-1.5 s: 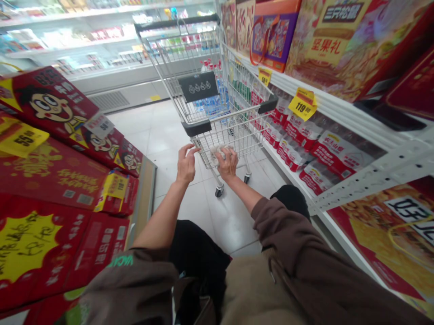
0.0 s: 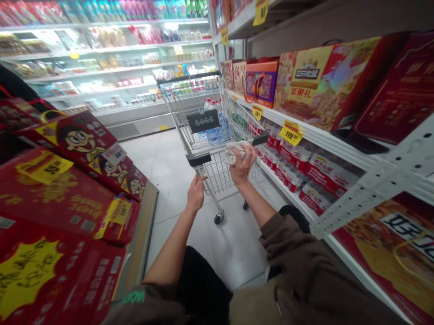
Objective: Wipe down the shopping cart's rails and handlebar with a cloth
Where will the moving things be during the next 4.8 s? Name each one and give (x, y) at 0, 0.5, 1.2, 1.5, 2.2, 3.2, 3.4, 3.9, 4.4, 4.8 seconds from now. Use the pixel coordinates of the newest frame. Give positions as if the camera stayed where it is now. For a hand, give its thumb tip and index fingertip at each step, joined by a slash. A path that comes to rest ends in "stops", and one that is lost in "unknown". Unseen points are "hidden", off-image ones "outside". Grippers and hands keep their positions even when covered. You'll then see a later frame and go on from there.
metal wire shopping cart: (213, 135) (209, 138) (210, 137) (205, 141) (191, 151) (179, 159) (177, 161) (174, 162) (176, 155) (175, 160)
white cleaning cloth: (235, 153) (229, 151) (246, 146) (251, 145) (256, 154) (231, 147) (265, 141) (236, 152) (270, 128) (245, 139)
left hand: (201, 181)/(207, 178) (177, 167)/(184, 163) (209, 152)/(215, 158) (233, 150)/(235, 153) (220, 147)/(222, 145) (197, 146)/(197, 147) (197, 148)/(197, 149) (219, 163)/(217, 149) (205, 151)/(203, 142) (194, 151)/(188, 153)
right hand: (232, 160)/(228, 154) (234, 155)/(227, 148) (248, 148)/(243, 140) (254, 148)/(248, 141) (263, 159)/(257, 151) (238, 148)/(235, 143) (264, 146)/(264, 143) (243, 156)/(241, 143) (266, 135)/(269, 128) (237, 136)/(246, 139)

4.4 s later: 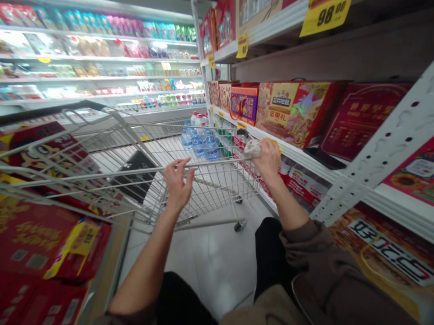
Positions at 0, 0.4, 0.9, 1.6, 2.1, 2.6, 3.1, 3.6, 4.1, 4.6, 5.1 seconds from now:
metal wire shopping cart: (163, 176) (161, 180) (163, 179) (170, 177) (165, 182) (159, 186) (161, 184) (162, 184) (163, 184) (158, 184) (159, 185)
white cleaning cloth: (253, 148) (231, 158) (256, 153) (260, 152) (262, 149) (253, 153) (243, 156) (205, 167) (190, 168) (168, 169) (192, 178)
left hand: (192, 172)/(190, 161) (181, 170)/(175, 172) (178, 169)/(174, 174) (192, 167)/(185, 174) (187, 171)/(183, 174) (159, 178)/(153, 179) (158, 178)/(150, 182) (154, 181)/(152, 178) (140, 181)/(147, 176) (107, 203)/(112, 177) (95, 195)/(132, 181)
right hand: (250, 155)/(252, 148) (224, 155)/(232, 157) (254, 154)/(261, 152) (256, 159)/(260, 151) (256, 150)/(259, 149) unknown

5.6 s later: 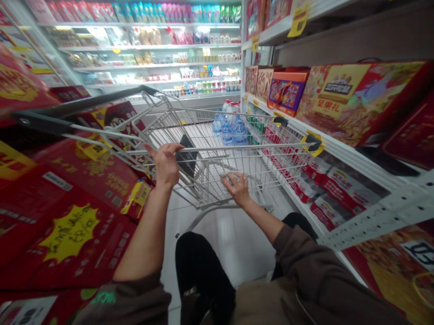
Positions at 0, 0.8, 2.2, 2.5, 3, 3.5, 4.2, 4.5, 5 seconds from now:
metal wire shopping cart: (205, 155) (203, 152) (210, 156) (212, 154) (217, 156) (222, 156) (230, 152) (231, 154) (234, 152)
white cleaning cloth: (232, 180) (218, 166) (240, 176) (251, 168) (261, 174) (273, 173) (287, 169) (294, 168) (288, 164)
left hand: (165, 149)/(188, 149) (198, 169)/(204, 155) (231, 166)/(228, 154) (231, 160)/(232, 154) (226, 161)/(226, 158) (232, 164)/(227, 156) (265, 159)/(262, 155) (264, 161)/(261, 155) (261, 161)/(262, 155)
right hand: (225, 181)/(220, 178) (210, 179)/(202, 173) (237, 178)/(230, 174) (249, 172)/(243, 168) (260, 176)/(254, 173) (271, 177)/(264, 171) (291, 176)/(285, 166) (298, 173)/(295, 162) (288, 169)/(285, 160)

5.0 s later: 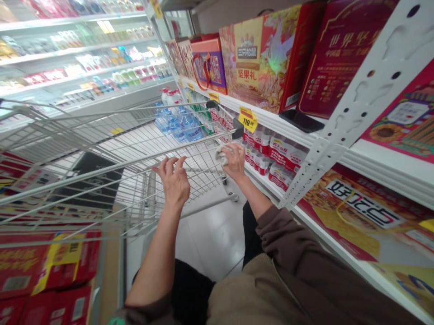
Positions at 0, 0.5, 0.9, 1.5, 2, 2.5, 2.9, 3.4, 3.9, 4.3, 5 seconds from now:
metal wire shopping cart: (136, 172) (137, 173) (137, 172) (136, 169) (135, 171) (131, 174) (127, 173) (124, 177) (117, 179) (115, 178) (107, 184)
white cleaning cloth: (224, 154) (236, 157) (222, 166) (232, 157) (231, 164) (210, 180) (193, 187) (193, 184) (206, 176) (179, 189) (131, 204)
left hand: (180, 167)/(186, 157) (181, 177)/(182, 162) (171, 190)/(167, 178) (161, 187)/(171, 181) (162, 189)/(170, 183) (158, 198)/(160, 188) (138, 207)/(143, 197) (137, 207)/(146, 196) (132, 211)/(146, 197) (127, 218)/(138, 202) (89, 239)/(106, 215)
right hand: (225, 159)/(219, 152) (235, 163)/(230, 155) (225, 171)/(219, 164) (231, 163)/(227, 156) (234, 169)/(228, 162) (211, 183)/(206, 177) (196, 192)/(191, 184) (194, 189)/(192, 181) (205, 179)/(204, 172) (180, 193)/(174, 187) (136, 207)/(124, 201)

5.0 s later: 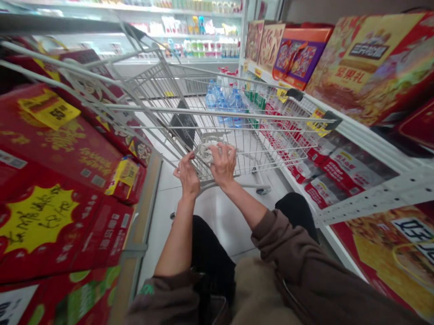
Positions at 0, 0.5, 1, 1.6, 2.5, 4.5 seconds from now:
white cleaning cloth: (213, 153) (208, 156) (217, 162) (232, 160) (185, 141) (185, 138)
left hand: (186, 166)/(192, 154) (175, 163)/(178, 146) (188, 162)/(192, 147) (198, 163)/(199, 151) (127, 146)/(115, 124) (120, 134)/(138, 121)
right hand: (216, 158)/(209, 148) (205, 161)/(197, 154) (208, 168)/(202, 164) (226, 166)/(222, 162) (172, 151)/(167, 146) (173, 151)/(166, 146)

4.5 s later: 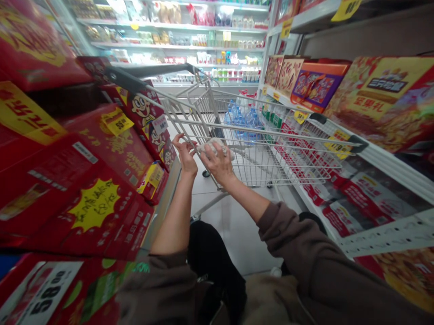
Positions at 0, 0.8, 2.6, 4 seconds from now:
metal wire shopping cart: (237, 140) (243, 140) (242, 140) (267, 140)
white cleaning cloth: (216, 149) (226, 175) (301, 141) outside
left hand: (175, 143)/(184, 134) (209, 161)/(209, 161) (218, 169)/(199, 163) (352, 221)/(336, 205)
right hand: (206, 160)/(200, 155) (222, 183)/(217, 180) (306, 144)/(299, 135) outside

